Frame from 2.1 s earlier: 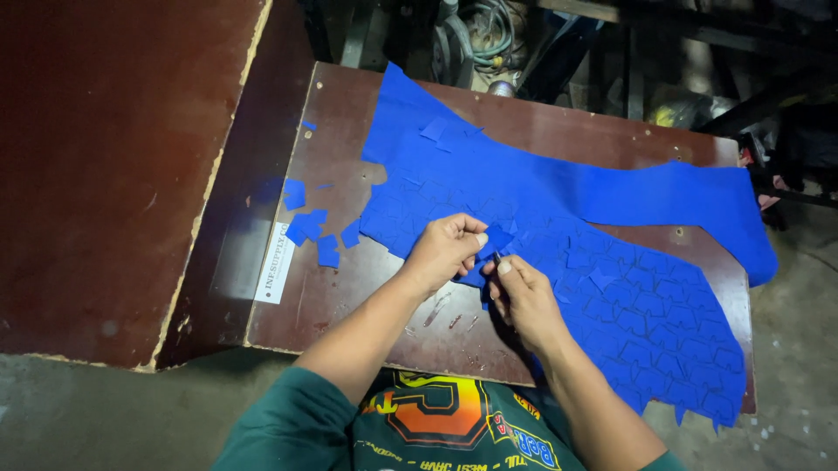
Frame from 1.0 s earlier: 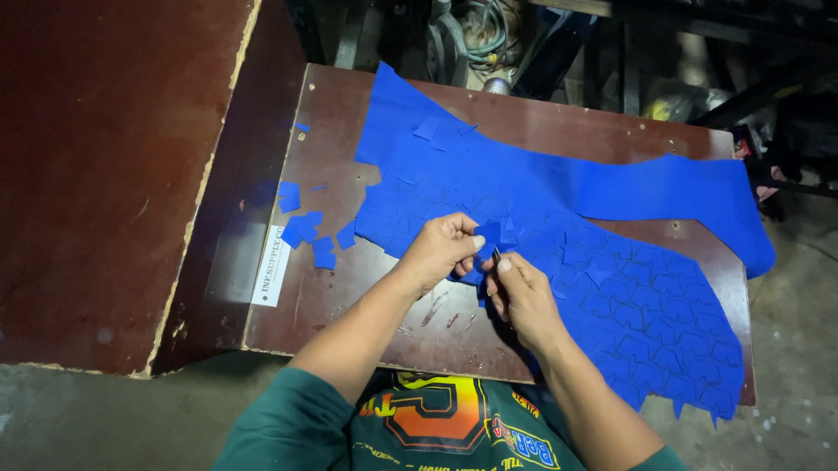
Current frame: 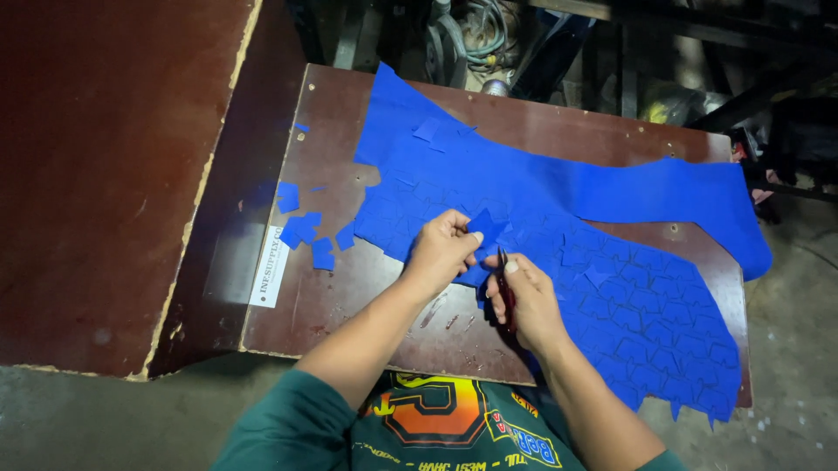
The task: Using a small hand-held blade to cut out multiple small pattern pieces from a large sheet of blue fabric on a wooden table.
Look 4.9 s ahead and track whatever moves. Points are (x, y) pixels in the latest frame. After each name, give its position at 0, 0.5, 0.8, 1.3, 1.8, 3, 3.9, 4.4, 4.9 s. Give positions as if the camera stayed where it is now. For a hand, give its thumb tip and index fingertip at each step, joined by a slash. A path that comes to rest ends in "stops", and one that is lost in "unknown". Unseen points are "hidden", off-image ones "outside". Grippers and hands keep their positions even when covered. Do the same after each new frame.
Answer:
small thread snips: (504, 275) (502, 267) (500, 268) (499, 269) (499, 270) (498, 269) (516, 265) (538, 275) (499, 268)
small blue fabric piece: (483, 230) (486, 244) (487, 242) (491, 240) (493, 244) (490, 245) (493, 257) (490, 244) (491, 246)
left hand: (478, 238)/(478, 235) (480, 244)/(482, 243) (480, 244)/(482, 242) (486, 243)/(484, 243) (484, 246)/(483, 248) (484, 248)/(484, 253) (484, 258)/(489, 250) (479, 242)/(482, 236) (481, 241)/(484, 237)
right hand: (507, 264)/(486, 261) (507, 260)/(490, 263) (501, 260)/(483, 265) (501, 264)/(483, 269) (502, 267)/(490, 274) (502, 266)/(492, 278) (498, 271)/(501, 262) (548, 266)/(530, 247) (502, 264)/(484, 264)

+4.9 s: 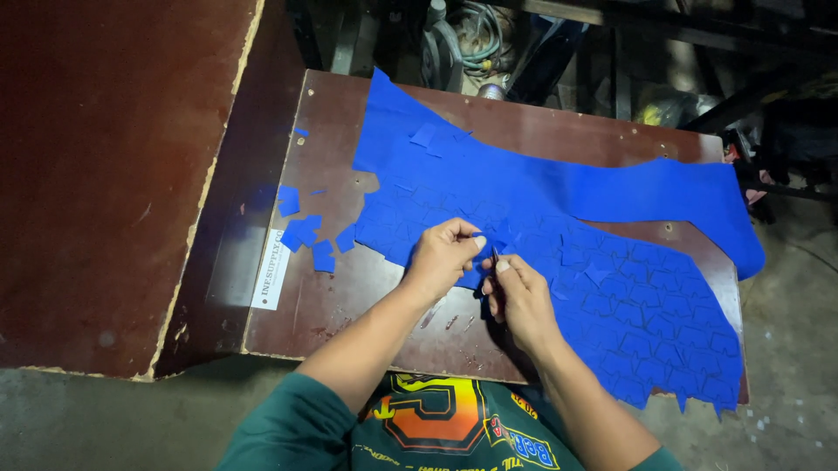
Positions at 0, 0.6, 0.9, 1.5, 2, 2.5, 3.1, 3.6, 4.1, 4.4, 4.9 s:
small thread snips: (498, 268) (498, 267) (496, 267) (496, 267) (496, 267) (497, 267) (499, 267) (514, 272) (499, 269) stops
left hand: (479, 241)/(482, 238) (483, 247)/(483, 242) (480, 247)/(484, 244) (486, 252)/(487, 250) (486, 251)/(487, 250) (488, 251)/(488, 252) (486, 256)/(489, 254) (479, 243)/(479, 235) (480, 247)/(483, 230) (482, 251)/(482, 240) (482, 254)/(484, 243)
right hand: (501, 263)/(483, 265) (502, 263)/(485, 266) (500, 262)/(483, 266) (499, 261)/(486, 267) (500, 261)/(485, 267) (501, 261)/(487, 265) (502, 261)/(487, 264) (520, 257)/(503, 254) (502, 263)/(484, 267) stops

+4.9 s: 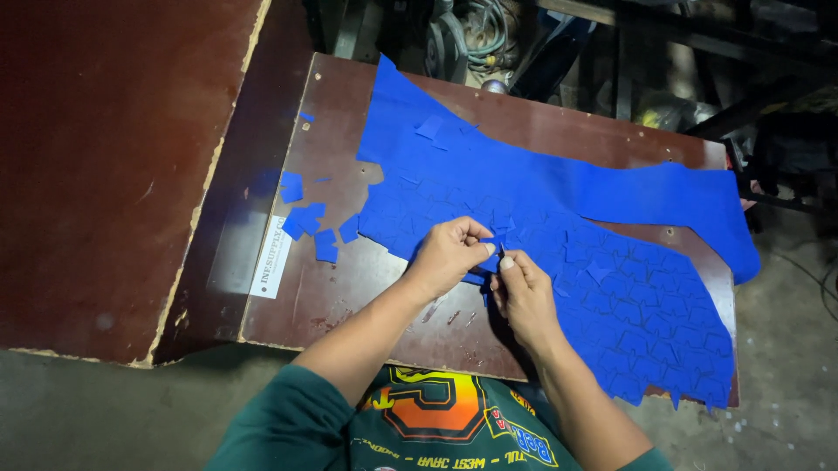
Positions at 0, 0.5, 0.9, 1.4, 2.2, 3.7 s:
small thread snips: (504, 264) (502, 265) (503, 265) (502, 264) (521, 261) (503, 274)
right hand: (508, 260)/(489, 263) (506, 260)/(489, 264) (506, 260)/(491, 265) (506, 260)/(491, 265) (522, 251)/(508, 248) (503, 265)/(490, 275)

